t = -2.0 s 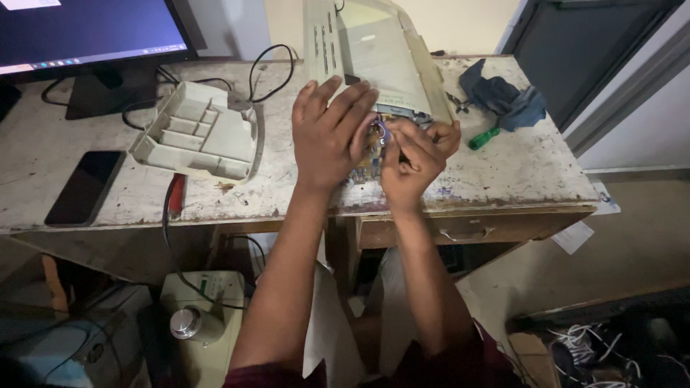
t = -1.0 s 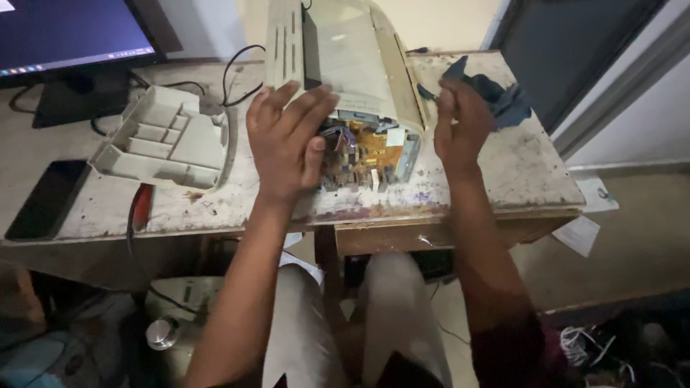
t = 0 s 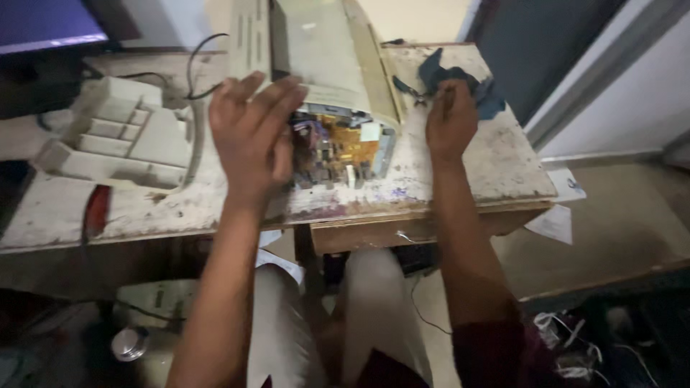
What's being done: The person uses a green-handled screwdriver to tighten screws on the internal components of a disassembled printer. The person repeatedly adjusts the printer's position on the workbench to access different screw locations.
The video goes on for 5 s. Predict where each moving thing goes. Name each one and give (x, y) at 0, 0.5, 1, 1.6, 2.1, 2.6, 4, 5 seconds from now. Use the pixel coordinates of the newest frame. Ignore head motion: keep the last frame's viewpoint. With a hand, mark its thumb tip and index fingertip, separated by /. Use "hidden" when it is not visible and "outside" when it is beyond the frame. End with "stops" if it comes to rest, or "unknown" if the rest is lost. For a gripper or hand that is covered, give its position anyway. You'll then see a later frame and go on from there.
wooden drawer: (410, 232) (410, 232) (410, 232) (400, 235) (445, 252) (422, 272) stops
left hand: (282, 124)/(299, 90) (296, 135)/(306, 95) (209, 140)/(225, 109) (214, 136)/(229, 117) (231, 129)/(241, 119) (242, 127)/(252, 119) (148, 170)/(154, 153) (205, 164)/(197, 145)
right hand: (442, 91)/(443, 86) (429, 98)/(426, 99) (433, 86)/(429, 90) (397, 228)/(409, 234) (429, 289)/(430, 283) (507, 295)/(514, 295) (500, 264)/(477, 241) (352, 104)/(355, 116)

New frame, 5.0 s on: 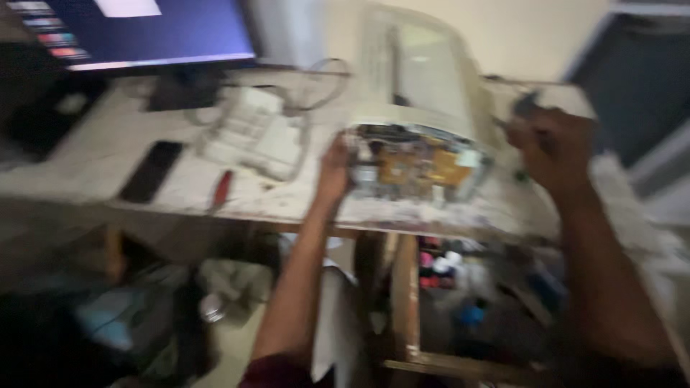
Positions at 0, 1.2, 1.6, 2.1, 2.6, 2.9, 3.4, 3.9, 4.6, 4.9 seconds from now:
blue cloth: (528, 106) (528, 106) (528, 106) outside outside outside outside (544, 300) stops
beige plastic printer cover: (257, 134) (279, 77) (334, 105) (342, 94) (323, 105) stops
left hand: (347, 145)/(343, 129) (255, 72)/(247, 68) (344, 136)/(344, 132) (410, 144)/(404, 123) (399, 155)/(395, 134) (384, 151)/(385, 142) (389, 155)/(388, 149) (390, 152)/(388, 149) (389, 154)/(386, 149) (385, 156)/(384, 153)
right hand: (515, 119)/(511, 131) (503, 146)/(518, 132) (612, 134)/(615, 133) outside outside outside outside (643, 212)/(630, 181) (618, 157)/(611, 144) (625, 187)/(618, 162)

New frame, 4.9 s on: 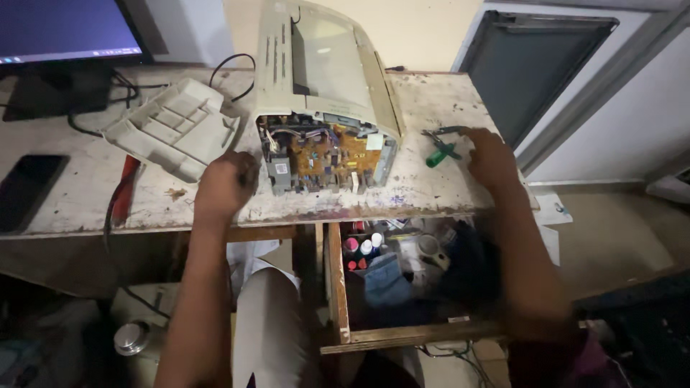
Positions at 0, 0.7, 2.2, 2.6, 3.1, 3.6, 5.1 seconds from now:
green-handled screwdriver: (444, 152) (540, 94) (397, 228) (398, 227) (398, 213) (389, 216) (403, 201)
left hand: (254, 170)/(253, 167) (250, 170)/(254, 165) (380, 172)/(390, 181) (380, 175)/(388, 181) (389, 313)/(393, 301) (402, 248)/(379, 259) (409, 266)/(437, 245)
right hand: (472, 153)/(462, 133) (515, 99)/(524, 93) (383, 216)/(388, 201) (383, 200)/(389, 196) (385, 194)/(393, 194) (370, 200)/(385, 192) (394, 199)/(386, 178)

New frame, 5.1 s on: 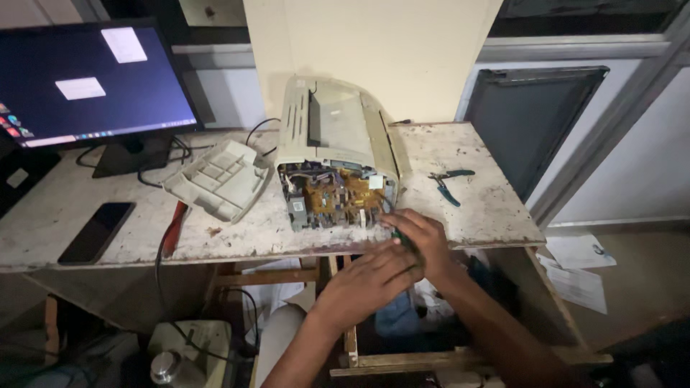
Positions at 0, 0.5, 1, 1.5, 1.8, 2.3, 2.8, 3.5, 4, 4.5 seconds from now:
green-handled screwdriver: (398, 234) (382, 231) (381, 238) (382, 238) (387, 236) (393, 237) (394, 234) (395, 229) (385, 237) (395, 234)
left hand: (397, 286)/(420, 267) (391, 279)/(403, 263) (391, 294)/(418, 275) (391, 294)/(417, 275) (391, 296)/(414, 279) (396, 289)/(412, 276) (398, 285)/(418, 270) (394, 276)/(419, 258) (397, 264)/(386, 256) (394, 284)/(410, 265)
right hand: (386, 229)/(378, 211) (392, 229)/(378, 210) (385, 223)/(373, 215) (386, 221)/(375, 214) (391, 224)/(380, 212) (390, 219)/(382, 210) (389, 216)/(379, 205) (382, 219)/(378, 203) (377, 245)/(376, 221) (384, 221)/(380, 208)

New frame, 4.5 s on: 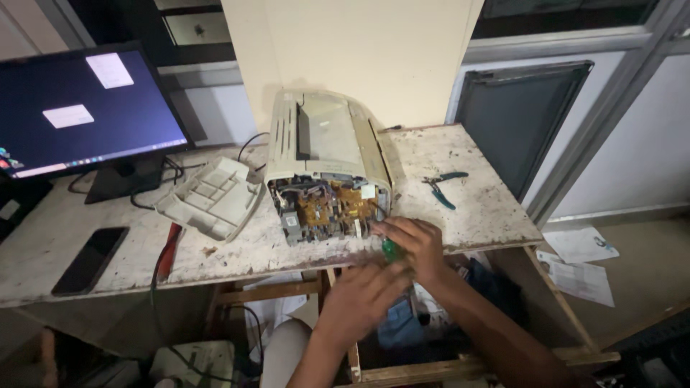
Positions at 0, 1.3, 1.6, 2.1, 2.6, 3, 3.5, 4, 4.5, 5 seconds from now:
left hand: (391, 298)/(405, 278) (394, 299)/(409, 281) (394, 297)/(408, 284) (381, 313)/(412, 288) (389, 307)/(413, 289) (391, 304)/(412, 290) (399, 300)/(423, 283) (397, 293)/(409, 277) (396, 282)/(387, 278) (386, 301)/(395, 281)

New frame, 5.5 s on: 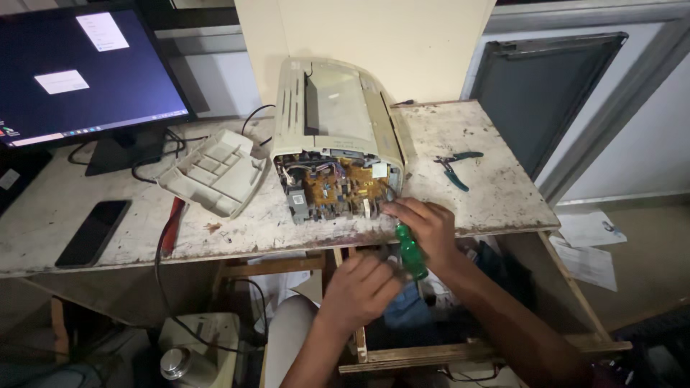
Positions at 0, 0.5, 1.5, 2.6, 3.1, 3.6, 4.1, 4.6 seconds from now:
green-handled screwdriver: (405, 237) (398, 234) (440, 232) (428, 243) (415, 241) (413, 244) (419, 240) (416, 231)
left hand: (402, 286)/(401, 272) (402, 283)/(420, 269) (378, 193)/(377, 180) (376, 199)/(381, 188) (376, 191)/(379, 183) (378, 185)/(369, 181) stops
right hand: (394, 219)/(385, 204) (388, 214)/(382, 206) (411, 213)/(411, 209) (399, 222)/(399, 217) (395, 222)/(393, 217) (385, 225)/(397, 214) (391, 215)/(392, 210) (389, 212)/(395, 208)

